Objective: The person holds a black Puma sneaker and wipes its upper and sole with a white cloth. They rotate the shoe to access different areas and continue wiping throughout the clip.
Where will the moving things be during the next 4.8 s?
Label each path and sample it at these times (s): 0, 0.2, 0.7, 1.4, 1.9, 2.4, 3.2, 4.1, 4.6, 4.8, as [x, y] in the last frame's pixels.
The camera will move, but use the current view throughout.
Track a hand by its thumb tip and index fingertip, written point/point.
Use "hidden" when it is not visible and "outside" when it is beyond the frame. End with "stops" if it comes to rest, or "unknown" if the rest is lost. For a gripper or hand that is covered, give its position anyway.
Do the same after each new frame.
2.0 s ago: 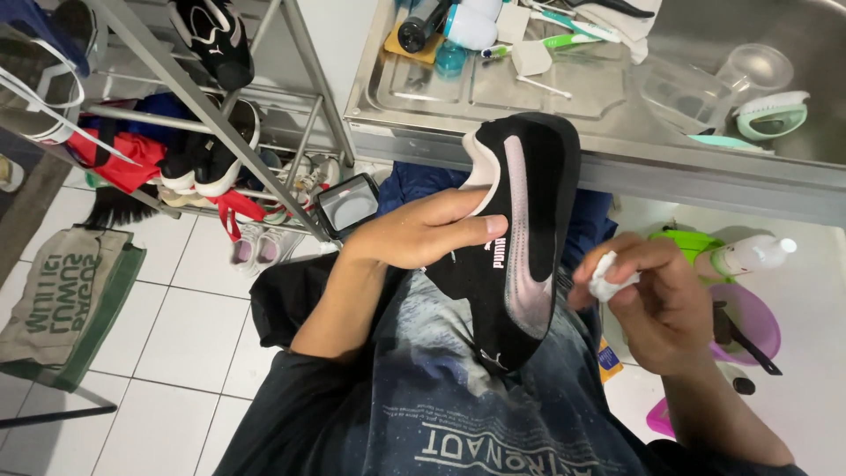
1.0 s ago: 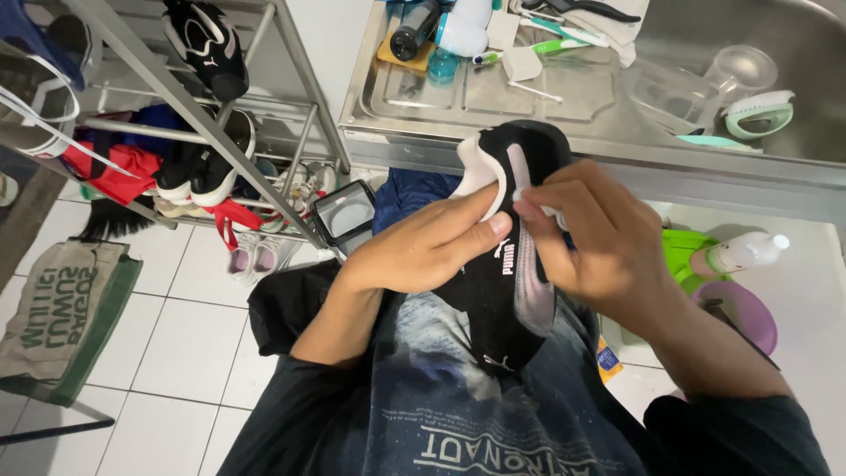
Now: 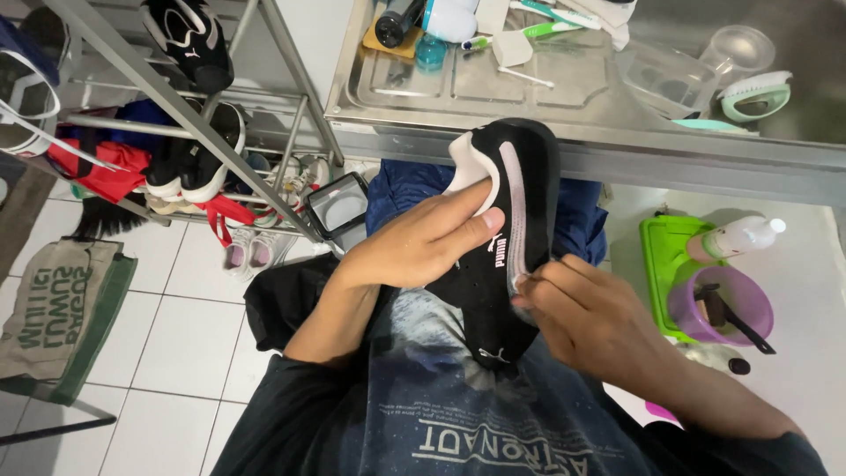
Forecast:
black Puma sneaker with pink stripe: [509, 238] [511, 240] [512, 196] [472, 220] [475, 240] [513, 148] [486, 169] [497, 188] stops
small white cloth: [522, 282] [526, 289] [656, 251] [639, 224] [616, 235] [597, 227] [706, 115] [718, 129] [719, 130] [718, 137]
left hand: [500, 216]/[465, 228] [503, 218]/[472, 230] [493, 161]/[490, 136] [503, 196]/[462, 170] [491, 225]/[454, 182] [486, 117]/[517, 89] [419, 208]/[405, 139] [480, 236]/[429, 253] [484, 236]/[404, 252] [480, 230]/[399, 249]
right hand: [520, 299]/[530, 300] [523, 305]/[541, 315] [663, 252]/[654, 254] [659, 227]/[648, 224] [632, 240]/[619, 229] [612, 227]/[605, 215] [725, 117]/[714, 117] [747, 130]/[729, 143] [746, 131]/[731, 144] [744, 135]/[724, 150]

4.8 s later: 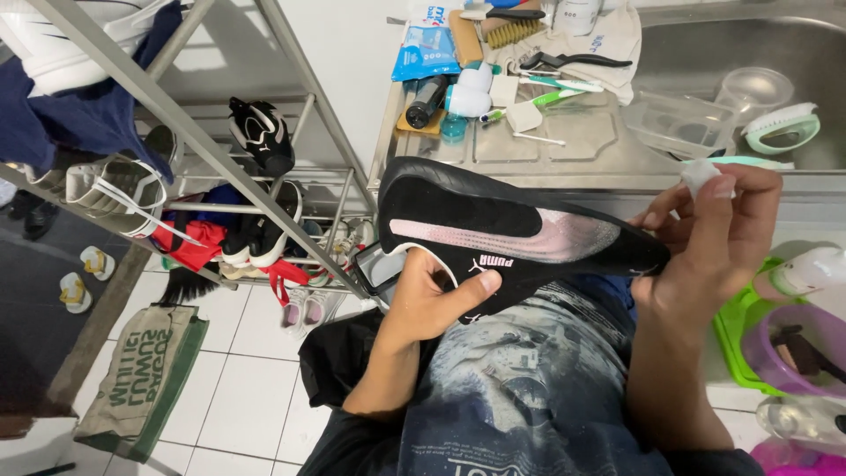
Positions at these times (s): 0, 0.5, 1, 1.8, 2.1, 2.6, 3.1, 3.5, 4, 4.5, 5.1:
black Puma sneaker with pink stripe: [509, 238] [506, 228] [508, 232] [505, 235] [506, 231] [506, 230] [503, 232] [500, 231] [501, 229] [503, 227] [531, 230]
small white cloth: [703, 176] [693, 182] [695, 187] [702, 195] [698, 197] [685, 194] [683, 196] [677, 197] [671, 197] [662, 200] [678, 242]
left hand: [497, 274]/[425, 295] [488, 257]/[432, 283] [488, 260]/[425, 284] [488, 274]/[484, 255] [483, 261]/[466, 267] [484, 258]/[429, 281] [483, 260]/[467, 278] [482, 264]/[485, 253] [481, 258]/[483, 241] [476, 242]/[431, 265] [454, 213]/[466, 221]
right hand: [724, 172]/[713, 186] [714, 182]/[706, 189] [716, 186]/[711, 192] [725, 195]/[722, 203] [721, 195]/[716, 201] [707, 195]/[703, 198] [702, 196]/[700, 201] [697, 195]/[694, 200] [692, 198]/[690, 202] [677, 202]/[680, 201] [680, 261]/[706, 239]

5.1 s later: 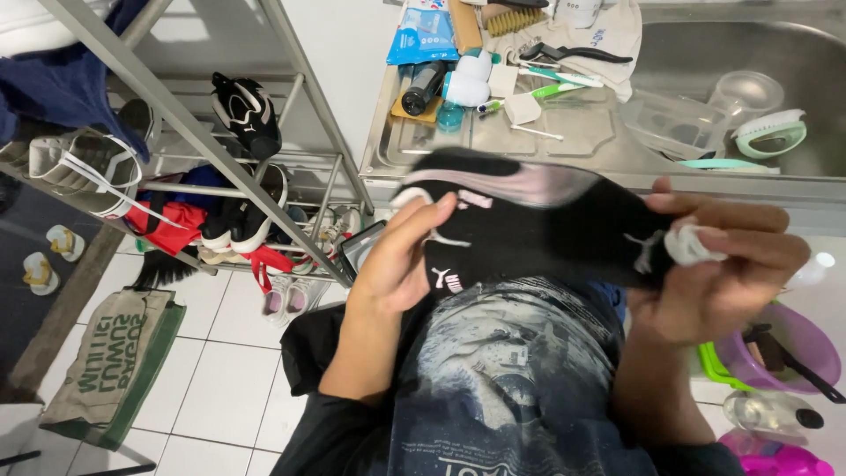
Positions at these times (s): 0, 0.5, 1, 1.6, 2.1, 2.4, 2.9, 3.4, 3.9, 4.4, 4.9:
black Puma sneaker with pink stripe: [535, 225] [606, 223] [567, 269] [574, 274] [575, 275] [575, 274] [573, 268] [576, 269] [569, 277] [581, 275] [578, 258]
small white cloth: [689, 243] [779, 142] [753, 133] [785, 154] [776, 154] [769, 155] [767, 160] [780, 173] [779, 159] [790, 167] [793, 177]
left hand: [454, 204]/[466, 213] [529, 310]/[527, 211] [514, 253]/[533, 234] [514, 266]/[536, 230] [517, 288]/[537, 237] [519, 285]/[534, 239] [526, 273]/[531, 235] [528, 274]/[531, 240] [512, 275]/[542, 239] [514, 279]/[546, 233] [516, 261]/[533, 227]
right hand: [691, 264]/[716, 241] [777, 142]/[782, 158] [780, 135]/[766, 144] [814, 160]/[796, 158] [808, 161]/[787, 160] [800, 163]/[783, 158] [798, 170]/[778, 166] [813, 187]/[796, 180] [807, 170]/[788, 169] [815, 174]/[793, 167] [806, 197]/[796, 190]

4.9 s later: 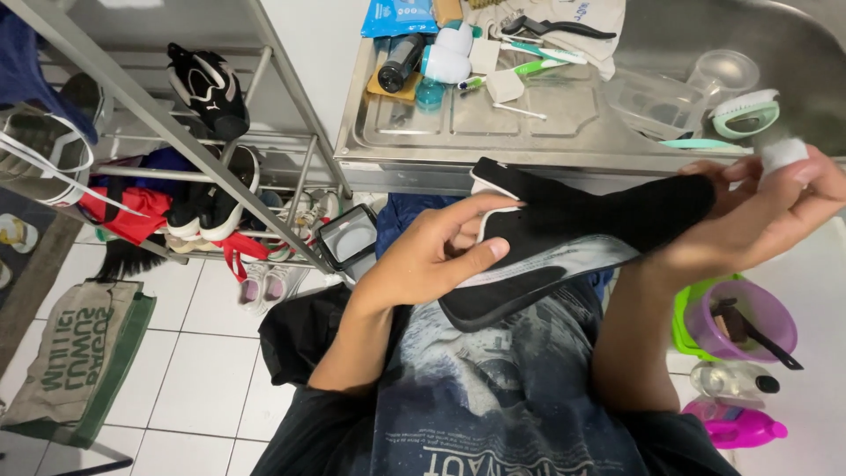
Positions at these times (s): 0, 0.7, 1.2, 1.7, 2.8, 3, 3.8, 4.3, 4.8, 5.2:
black Puma sneaker with pink stripe: [566, 241] [559, 245] [562, 246] [559, 250] [555, 256] [555, 256] [552, 255] [556, 244] [538, 219] [535, 212]
small white cloth: [783, 155] [760, 181] [775, 160] [770, 164] [741, 166] [740, 166] [729, 156] [733, 142] [725, 151] [699, 152]
left hand: [502, 245]/[521, 209] [520, 254]/[502, 224] [505, 265]/[520, 221] [513, 266]/[516, 248] [514, 267]/[520, 275] [517, 267]/[520, 277] [517, 257]/[490, 274] [513, 239]/[499, 253] [492, 216]/[508, 210] [487, 209]/[503, 206]
right hand: [795, 175]/[785, 169] [795, 199]/[785, 186] [803, 176]/[783, 175] [806, 180]/[782, 167] [776, 178]/[759, 169] [776, 177]/[758, 170] [760, 168]/[746, 160] [760, 152]/[752, 147] [749, 162]/[746, 156] [725, 158]/[724, 151]

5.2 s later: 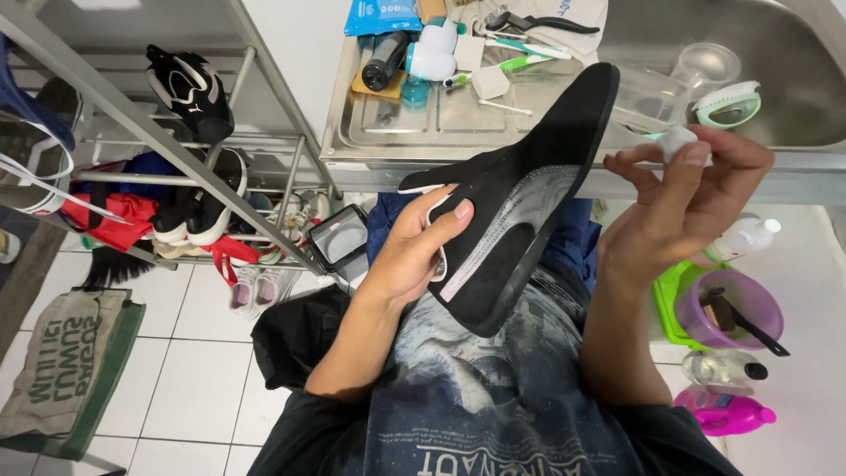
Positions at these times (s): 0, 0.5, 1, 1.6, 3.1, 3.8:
black Puma sneaker with pink stripe: [520, 206] [515, 203] [503, 213] [512, 235] [491, 213] [539, 228]
small white cloth: [678, 141] [659, 142] [659, 142] [654, 140] [636, 167] [647, 139]
left hand: [472, 205]/[488, 201] [459, 206]/[455, 184] [475, 212]/[495, 189] [474, 219]/[474, 195] [441, 197]/[476, 191] [511, 300]/[505, 277]
right hand: [703, 146]/[702, 141] [683, 143]/[680, 139] [685, 144]/[681, 141] [677, 144]/[679, 138] [651, 168]/[658, 167] [666, 139]/[670, 141]

